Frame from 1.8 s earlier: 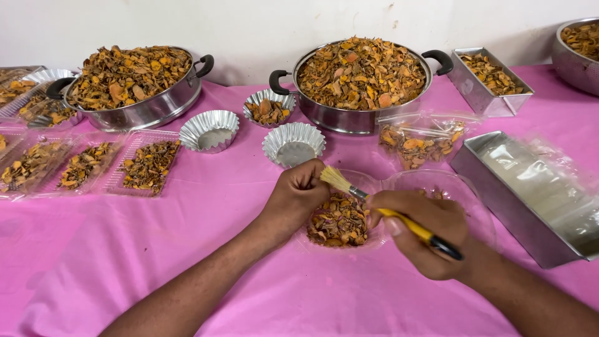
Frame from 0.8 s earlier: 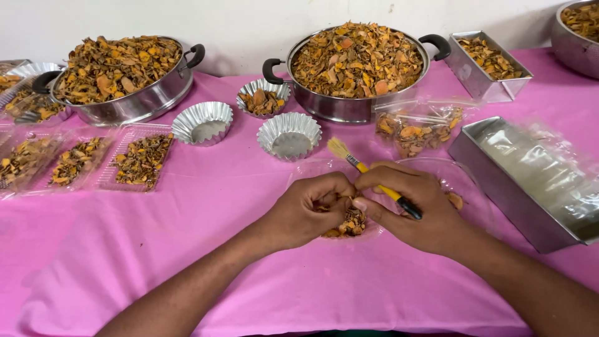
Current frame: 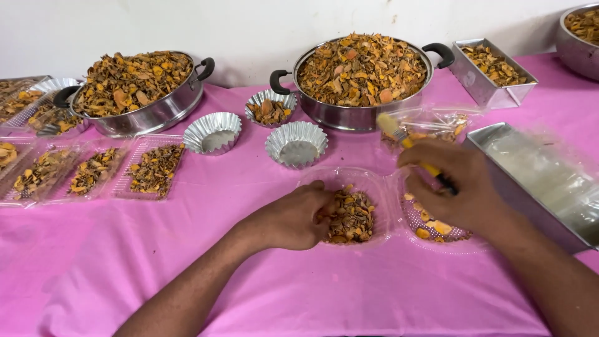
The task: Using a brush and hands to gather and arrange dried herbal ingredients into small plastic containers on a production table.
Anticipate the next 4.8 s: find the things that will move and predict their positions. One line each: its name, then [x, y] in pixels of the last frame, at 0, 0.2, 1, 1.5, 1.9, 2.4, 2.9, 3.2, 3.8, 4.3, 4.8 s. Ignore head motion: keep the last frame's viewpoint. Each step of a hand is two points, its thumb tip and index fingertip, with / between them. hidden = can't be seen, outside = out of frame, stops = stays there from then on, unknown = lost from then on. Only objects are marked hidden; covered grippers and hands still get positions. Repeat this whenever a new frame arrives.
yellow-handled paintbrush: [419, 155] [386, 181] [376, 193] [372, 198] [369, 199] [371, 195] [411, 186] [408, 194] [407, 187] [399, 203] [404, 175]
thin brownish dried herb slice: hidden hidden hidden [354, 210] [351, 208] [350, 207] [334, 189] [329, 183] [329, 180] [329, 178] [334, 181]
left hand: [324, 225]/[319, 227] [318, 232]/[318, 232] [346, 206]/[341, 210] [351, 211]/[344, 218] [347, 215]/[345, 218] [348, 212]/[347, 217] [333, 196]/[334, 198] [331, 193]/[327, 191] [329, 190]/[331, 191] [329, 187]/[333, 187] [331, 180]/[332, 183]
right hand: [407, 171]/[400, 170] [381, 194]/[374, 195] [360, 216]/[357, 211] [361, 211]/[358, 213] [356, 212]/[355, 214] [357, 208]/[354, 210] [400, 189]/[389, 167] [411, 196]/[392, 184] [404, 196]/[383, 182] [398, 203]/[380, 200] [398, 185]/[380, 186]

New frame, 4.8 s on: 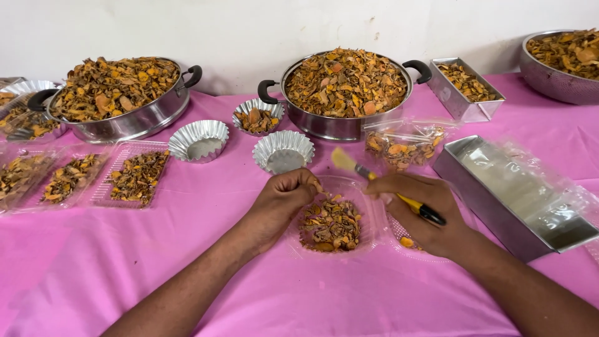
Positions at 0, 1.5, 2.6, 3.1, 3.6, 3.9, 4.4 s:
yellow-handled paintbrush: [388, 187] [376, 194] [379, 206] [356, 235] [371, 225] [375, 204] [358, 193]
thin brownish dried herb slice: [322, 193] [322, 188] [312, 182] [314, 181] [313, 179] [321, 186] hidden
left hand: [319, 192]/[320, 195] [328, 195]/[327, 201] [313, 199]/[308, 199] [315, 193]/[315, 198] [314, 194]/[316, 198] [317, 199]/[317, 202] [338, 210]/[340, 214]
right hand: [383, 197]/[366, 198] [372, 200]/[361, 185] [385, 219]/[370, 197] [359, 239]/[349, 223] [373, 232]/[363, 222] [373, 212]/[361, 214] [355, 210]/[347, 203]

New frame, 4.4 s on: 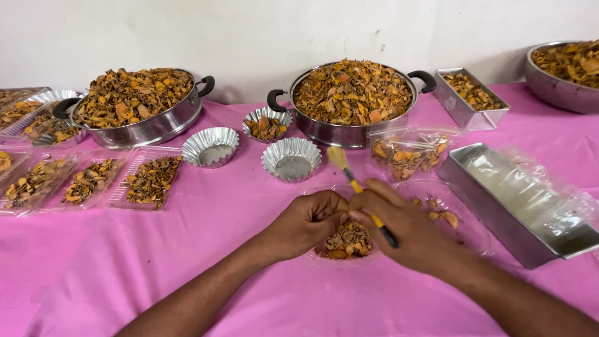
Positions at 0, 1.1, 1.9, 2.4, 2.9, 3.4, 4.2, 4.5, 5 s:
yellow-handled paintbrush: [364, 198] [365, 207] [369, 206] [378, 197] [397, 198] [382, 208] [360, 202] [365, 203] [366, 204]
pale tan dried herb slice: hidden hidden [351, 216] [338, 201] [327, 187] [321, 187] [341, 204] [346, 203] [347, 209]
left hand: [344, 215]/[347, 219] [334, 240]/[333, 243] [346, 216]/[345, 216] [335, 213]/[337, 217] [320, 190]/[312, 199] [321, 194]/[325, 197] [338, 207]/[339, 213] [342, 207]/[337, 214] [340, 215]/[339, 219]
right hand: [361, 215]/[353, 208] [361, 222]/[353, 224] [359, 215]/[351, 219] [375, 206]/[360, 197] [396, 199]/[380, 189] [389, 207]/[371, 206] [347, 221]/[342, 206] [352, 211]/[342, 206] [357, 208]/[347, 203]

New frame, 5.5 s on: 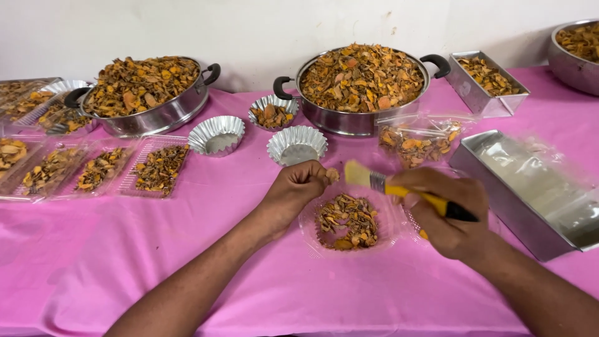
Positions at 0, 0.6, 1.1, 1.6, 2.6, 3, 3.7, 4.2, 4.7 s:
yellow-handled paintbrush: [410, 193] [376, 186] [382, 193] [461, 151] [367, 202] [378, 185] [375, 190] [419, 171] [403, 179]
pale tan dried herb slice: [332, 175] [353, 195] [359, 206] [432, 170] hidden hidden hidden hidden hidden
bright yellow dried herb slice: hidden hidden hidden hidden hidden [354, 205] [350, 195] [339, 178] [335, 178]
left hand: [323, 188]/[317, 190] [342, 206]/[341, 208] [352, 213]/[351, 217] [346, 228]/[348, 222] [340, 228]/[344, 227] [353, 215]/[349, 209] [342, 197]/[335, 207] [330, 183]/[327, 192] [332, 184]/[329, 194]
right hand: [409, 197]/[391, 183] [365, 202]/[363, 195] [364, 207]/[365, 203] [433, 172]/[437, 168] [362, 210]/[351, 209] [363, 210]/[356, 202] [374, 206]/[361, 201] [412, 166]/[402, 161] [402, 172]/[392, 173]

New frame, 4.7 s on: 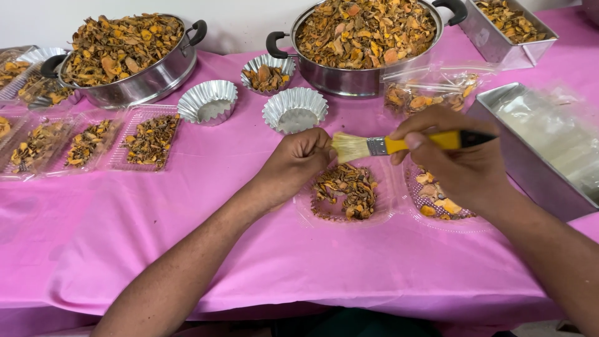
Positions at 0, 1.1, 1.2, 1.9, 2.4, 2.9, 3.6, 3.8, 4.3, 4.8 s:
yellow-handled paintbrush: [413, 143] [378, 163] [385, 159] [436, 133] [407, 156] [426, 139] [378, 160] [436, 120] [364, 170] [366, 171]
bright yellow dried herb slice: [336, 145] [355, 168] [358, 168] [341, 148] [332, 138] [332, 146] [356, 171] [414, 146] hidden hidden
left hand: [333, 152]/[330, 162] [347, 170]/[336, 183] [345, 166]/[341, 174] [334, 161]/[329, 166] [323, 152]/[322, 153] [326, 155]/[322, 160] [350, 175]/[346, 182] [333, 175]/[334, 179] [348, 221]/[356, 213] [348, 219]/[359, 214]
right hand: [411, 135]/[400, 136] [366, 178]/[360, 166] [369, 174]/[364, 161] [440, 133]/[413, 119] [419, 151]/[391, 140] [424, 140]/[403, 129] [361, 178]/[357, 164] [421, 142]/[411, 138] [364, 181]/[351, 180] [364, 184]/[357, 186]

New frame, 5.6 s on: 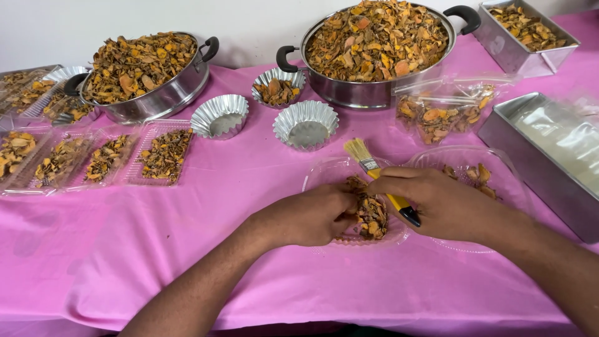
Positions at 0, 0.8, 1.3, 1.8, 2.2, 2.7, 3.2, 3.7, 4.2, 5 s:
yellow-handled paintbrush: [384, 183] [398, 169] [404, 166] [418, 197] [422, 187] [412, 192] [436, 185] [428, 188] [415, 184] [436, 160]
broad yellow-orange dried herb slice: hidden [374, 210] [373, 193] [348, 161] [349, 162] [345, 163] [351, 164] [345, 202] [346, 188] [348, 162]
left hand: [354, 226]/[351, 223] [358, 211]/[357, 218] [366, 201]/[362, 209] [343, 175]/[332, 185] [340, 167]/[330, 181] [347, 173]/[333, 183] [341, 173]/[339, 183] [338, 174]/[339, 183] [337, 207]/[332, 207] [342, 163]/[344, 169]
right hand: [382, 199]/[376, 203] [382, 203]/[372, 192] [385, 192]/[383, 191] [436, 199]/[408, 178] [428, 186]/[409, 174] [423, 194]/[400, 185] [441, 180]/[422, 172] [434, 179]/[415, 176] [415, 182]/[401, 179] [434, 152]/[408, 153]

